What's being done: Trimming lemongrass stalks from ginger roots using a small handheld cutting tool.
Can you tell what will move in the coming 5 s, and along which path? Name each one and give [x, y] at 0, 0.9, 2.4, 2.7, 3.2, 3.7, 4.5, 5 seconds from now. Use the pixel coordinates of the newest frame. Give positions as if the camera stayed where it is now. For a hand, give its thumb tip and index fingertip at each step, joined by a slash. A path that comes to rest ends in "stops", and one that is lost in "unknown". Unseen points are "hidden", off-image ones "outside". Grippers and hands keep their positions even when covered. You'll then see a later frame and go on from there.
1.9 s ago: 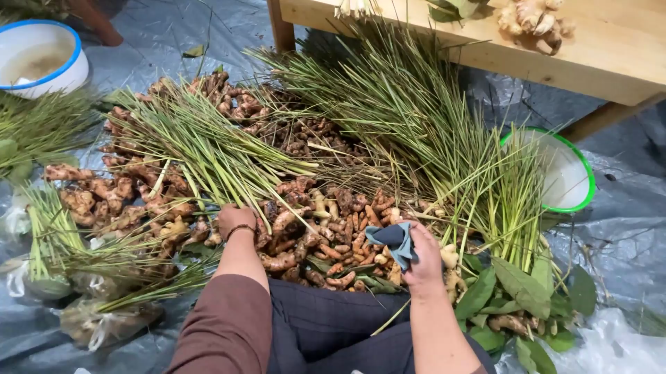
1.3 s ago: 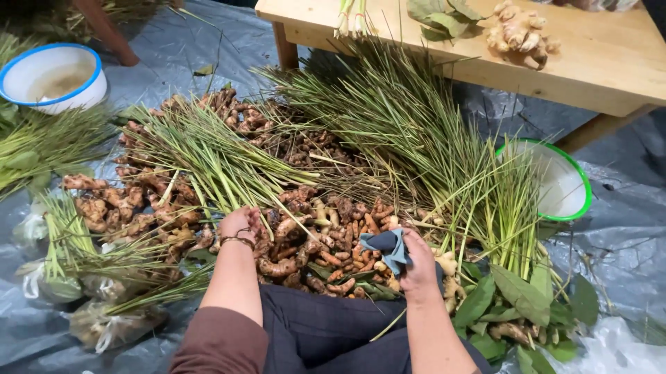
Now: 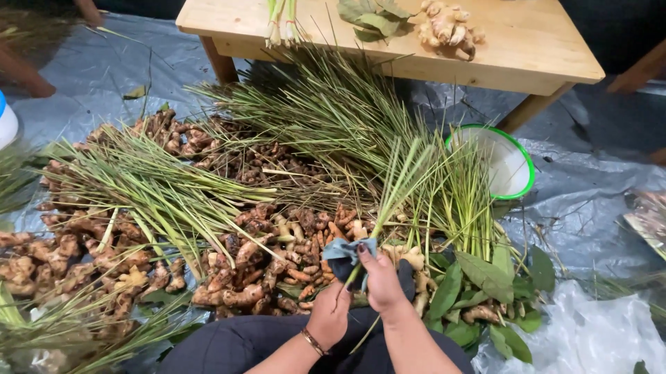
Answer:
blue-grey cloth: [347, 257] [320, 287] [332, 274] [338, 276] [329, 256] [360, 253] [393, 245] [393, 247]
single lemongrass stalk: [383, 216] [246, 238] [262, 224] [262, 215] [357, 197] [388, 219] [386, 266] [374, 289]
left hand: [347, 292]/[349, 299] [272, 246]/[282, 242] [316, 258]/[320, 254] [329, 267]/[334, 262] [329, 276]/[341, 272] [348, 289]/[358, 288] [332, 329]/[331, 345] [315, 364]/outside
right hand: [363, 248]/[348, 248] [330, 291]/[325, 285] [335, 273]/[332, 263] [344, 265]/[336, 269] [347, 264]/[329, 256] [365, 252]/[358, 248] [407, 235]/[398, 231] [405, 240]/[394, 236]

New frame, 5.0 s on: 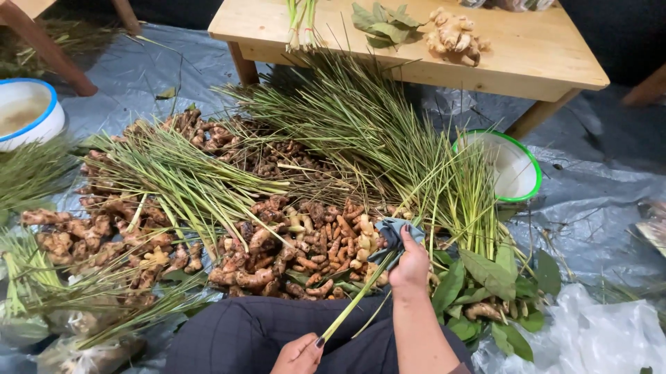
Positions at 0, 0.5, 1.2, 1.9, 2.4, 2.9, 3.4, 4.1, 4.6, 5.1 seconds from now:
blue-grey cloth: [395, 236] [407, 243] [348, 263] [350, 262] [333, 274] [358, 254] [391, 242] [339, 260] [335, 249] [336, 247]
single lemongrass stalk: [377, 274] [373, 294] [365, 207] [386, 205] [272, 207] [267, 258] [265, 258] [270, 217] [277, 211] [278, 212]
left hand: [319, 342]/[316, 360] [310, 364]/[311, 373] [333, 286]/[340, 290] [348, 287]/[350, 295] [312, 255]/[317, 250] [328, 270]/[334, 266] [319, 270]/[324, 263] [314, 258]/[315, 247] [318, 257]/[320, 247] [319, 260]/[321, 249]
right hand: [407, 229]/[397, 226] [419, 233]/[415, 228] [368, 268]/[340, 264] [351, 269]/[339, 263] [336, 288]/[326, 272] [363, 253]/[354, 256] [398, 240]/[389, 238] [346, 270]/[342, 266] [333, 266]/[327, 261] [331, 270]/[329, 264]

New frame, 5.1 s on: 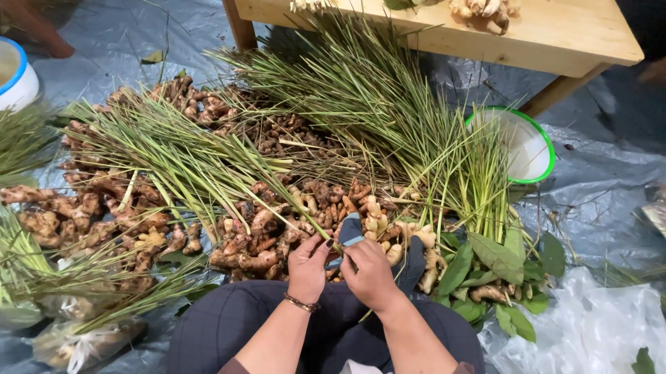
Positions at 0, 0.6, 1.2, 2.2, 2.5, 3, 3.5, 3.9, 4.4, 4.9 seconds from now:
blue-grey cloth: [350, 233] [349, 235] [342, 238] [312, 261] [329, 248] [339, 246] [331, 249] [344, 251] [372, 234] [382, 230]
single lemongrass stalk: [285, 193] [267, 202] [306, 186] [272, 175] [276, 193] [281, 172] [382, 186] [388, 186] [395, 222] [391, 246]
left hand: [328, 244]/[330, 232] [318, 235]/[322, 231] [334, 238]/[323, 236] [321, 237]/[328, 227] [326, 241]/[333, 230] [318, 233]/[326, 233] [343, 264]/[353, 264] [358, 268]/[364, 271] [358, 289]/[362, 308] [348, 321]/[351, 343]
right hand: [344, 257]/[343, 251] [350, 246]/[344, 244] [363, 232]/[353, 236] [328, 271]/[324, 240] [338, 259]/[337, 234] [340, 255]/[335, 247] [347, 251]/[340, 242] [365, 242]/[355, 243] [390, 225]/[381, 225] [403, 223]/[390, 224]

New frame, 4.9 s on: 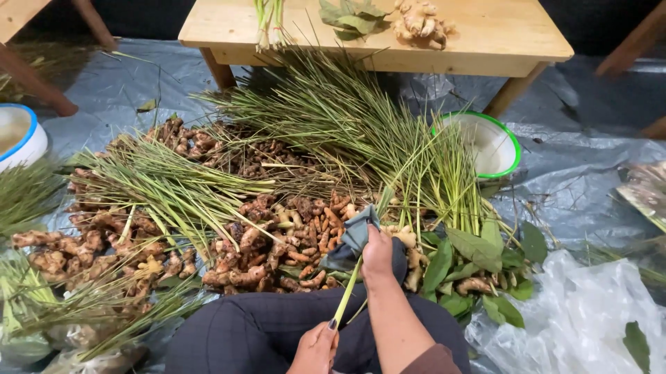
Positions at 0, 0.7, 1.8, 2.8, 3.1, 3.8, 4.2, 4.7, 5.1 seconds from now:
blue-grey cloth: [355, 236] [373, 247] [328, 330] [318, 267] [349, 239] [319, 244] [342, 239] [321, 236] [315, 243]
single lemongrass stalk: [364, 249] [366, 292] [397, 212] [239, 209] [248, 306] [215, 241] [269, 179] [308, 184] [324, 189]
left hand: [330, 324]/[333, 344] outside [361, 350]/[368, 339] [302, 240]/[316, 241] [329, 256]/[339, 254] [307, 255]/[312, 245] [289, 247]/[297, 245] [307, 251]/[320, 264] [316, 259]/[328, 271]
right hand: [373, 227]/[362, 229] [393, 237]/[381, 236] [358, 320]/[343, 309] [320, 263]/[319, 269] [361, 232]/[347, 229] [318, 254]/[314, 240] [352, 236]/[341, 225] [335, 243]/[323, 238] [323, 246]/[318, 235]

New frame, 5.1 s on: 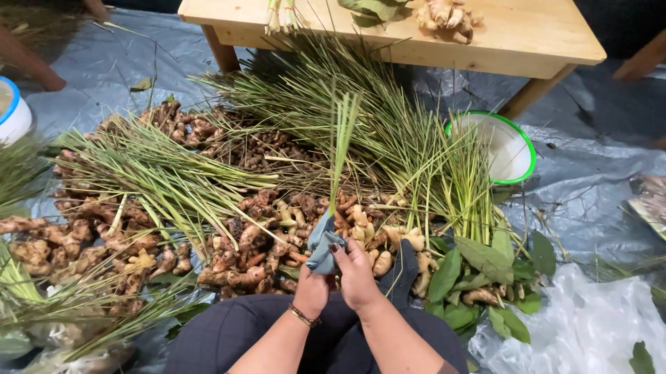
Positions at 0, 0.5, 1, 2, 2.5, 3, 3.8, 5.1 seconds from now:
blue-grey cloth: [324, 245] [333, 249] [350, 233] [373, 226] [380, 224] [410, 220] [353, 240] [314, 261]
single lemongrass stalk: [335, 187] [351, 197] [364, 227] [358, 277] [355, 287] [312, 254] [370, 205] [219, 228]
left hand: [323, 260]/[335, 274] [337, 275]/[347, 273] [339, 293]/[343, 309] [319, 350]/[320, 367] unknown
right hand: [333, 249]/[327, 237] [338, 244]/[327, 248] [359, 228]/[349, 229] [386, 220]/[378, 219] [395, 210]/[386, 218] [433, 213]/[420, 199] [365, 223]/[354, 230] [313, 259]/[308, 255]

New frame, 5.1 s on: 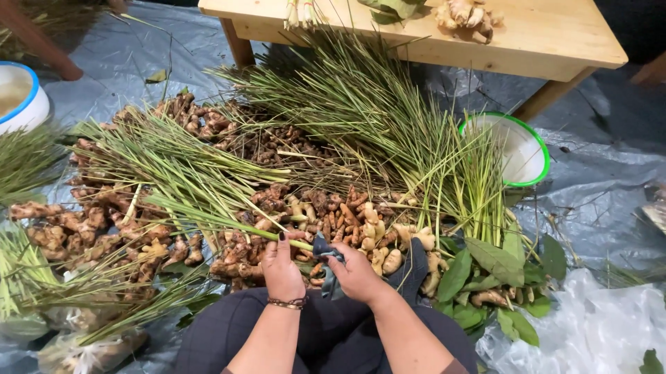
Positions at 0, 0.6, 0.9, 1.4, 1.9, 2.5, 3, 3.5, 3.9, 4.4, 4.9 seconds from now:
blue-grey cloth: [327, 260] [334, 258] [373, 240] [344, 249] [383, 233] [406, 228] [440, 229] [425, 224] [414, 225] [355, 247] [400, 210]
single lemongrass stalk: [234, 223] [255, 214] [271, 186] [360, 202] [386, 231] [381, 271] [363, 285] [338, 197] [356, 216] [348, 219] [338, 211]
left hand: [280, 235]/[296, 238] [322, 243]/[325, 239] [305, 239]/[317, 236] [341, 274]/[350, 266] [355, 295]/[357, 308] [343, 338]/[343, 354] [325, 363]/outside [327, 255]/[334, 268] [343, 268]/[333, 267] [336, 270]/[329, 266] [339, 263]/[328, 258]
right hand: [326, 258]/[321, 253] [339, 246]/[335, 256] [388, 219]/[379, 227] [346, 243]/[339, 244] [388, 219]/[382, 220] [414, 214]/[406, 214] [454, 220]/[446, 215] [441, 210]/[427, 213] [425, 210]/[413, 216] [347, 242]/[349, 234] [399, 207]/[398, 202]

